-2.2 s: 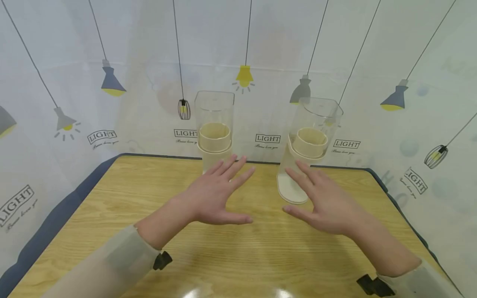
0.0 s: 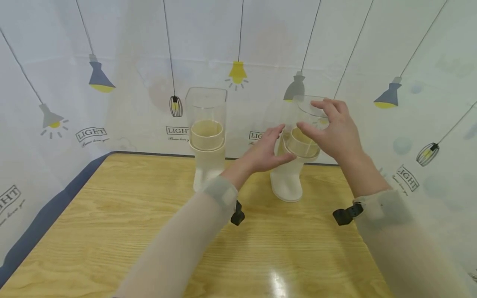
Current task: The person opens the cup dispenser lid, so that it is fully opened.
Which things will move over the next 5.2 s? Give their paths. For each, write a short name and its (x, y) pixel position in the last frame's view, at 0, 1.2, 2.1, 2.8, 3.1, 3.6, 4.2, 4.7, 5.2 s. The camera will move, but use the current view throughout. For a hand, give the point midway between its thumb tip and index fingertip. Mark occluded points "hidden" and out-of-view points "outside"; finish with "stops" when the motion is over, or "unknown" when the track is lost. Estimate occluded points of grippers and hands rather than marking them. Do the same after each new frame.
clear plastic dispenser lid: (306, 125) (308, 131) (307, 132) (307, 130) (306, 130) (308, 130) (310, 130) (307, 126) (326, 118)
cream cup dispenser body: (292, 163) (294, 168) (291, 172) stops
left hand: (288, 140) (295, 143) (297, 149) (297, 149) (297, 149) (297, 149) (298, 149) (295, 146) (292, 150)
right hand: (303, 117) (309, 120) (307, 124) (309, 117) (309, 117) (311, 116) (311, 115) (308, 113) (334, 103)

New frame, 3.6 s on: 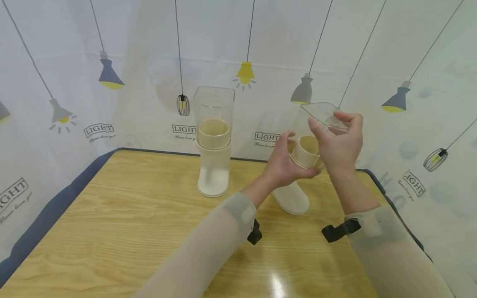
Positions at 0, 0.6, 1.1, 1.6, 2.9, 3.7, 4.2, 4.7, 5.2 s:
clear plastic dispenser lid: (316, 132) (319, 132) (317, 128) (340, 120) (379, 156) (362, 184) (356, 181) stops
cream cup dispenser body: (297, 174) (298, 175) (297, 174) (297, 174) (293, 171) (293, 167) stops
left hand: (304, 151) (304, 151) (301, 148) (298, 151) (293, 148) (292, 145) stops
right hand: (319, 118) (319, 117) (317, 114) (343, 105) (379, 135) (367, 162) (361, 163) (359, 165) (357, 166)

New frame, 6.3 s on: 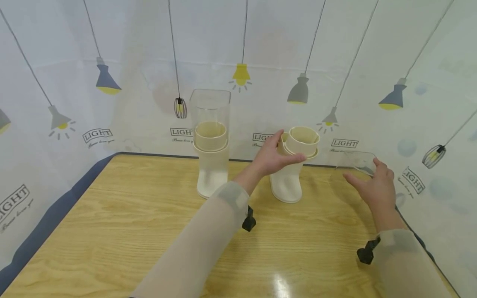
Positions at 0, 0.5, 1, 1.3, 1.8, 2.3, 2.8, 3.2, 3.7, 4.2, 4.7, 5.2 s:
clear plastic dispenser lid: (210, 118) (210, 118) (210, 118) (210, 118) (210, 118) (210, 118) (210, 118) (210, 118) (211, 119) (212, 123) (211, 126) (210, 128)
left hand: (291, 142) (286, 142) (269, 159) (240, 164) (213, 167) (195, 153) (196, 140) (202, 128) (208, 128) (209, 135) (208, 143) (209, 146)
right hand: (356, 165) (367, 158) (346, 153) (317, 160) (285, 164) (258, 150) (239, 129) (223, 117) (210, 115) (212, 118) (214, 121) (215, 122)

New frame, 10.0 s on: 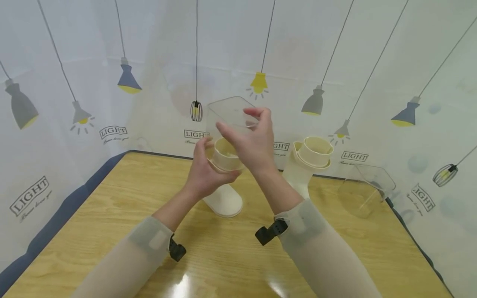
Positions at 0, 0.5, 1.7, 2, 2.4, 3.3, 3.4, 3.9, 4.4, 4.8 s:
clear plastic dispenser lid: (230, 128) (249, 120) (338, 135) (359, 143) (394, 160) (411, 206) (408, 210) (390, 221) (385, 222) (385, 223)
cream cup dispenser body: (224, 176) (224, 177) (221, 173) (221, 173) (224, 173) (220, 168) stops
left hand: (226, 154) (226, 157) (218, 152) (219, 151) (223, 150) (219, 146) stops
right hand: (234, 119) (258, 109) (344, 127) (370, 135) (406, 147) (423, 188) (419, 192) (394, 203) (393, 206) (392, 208)

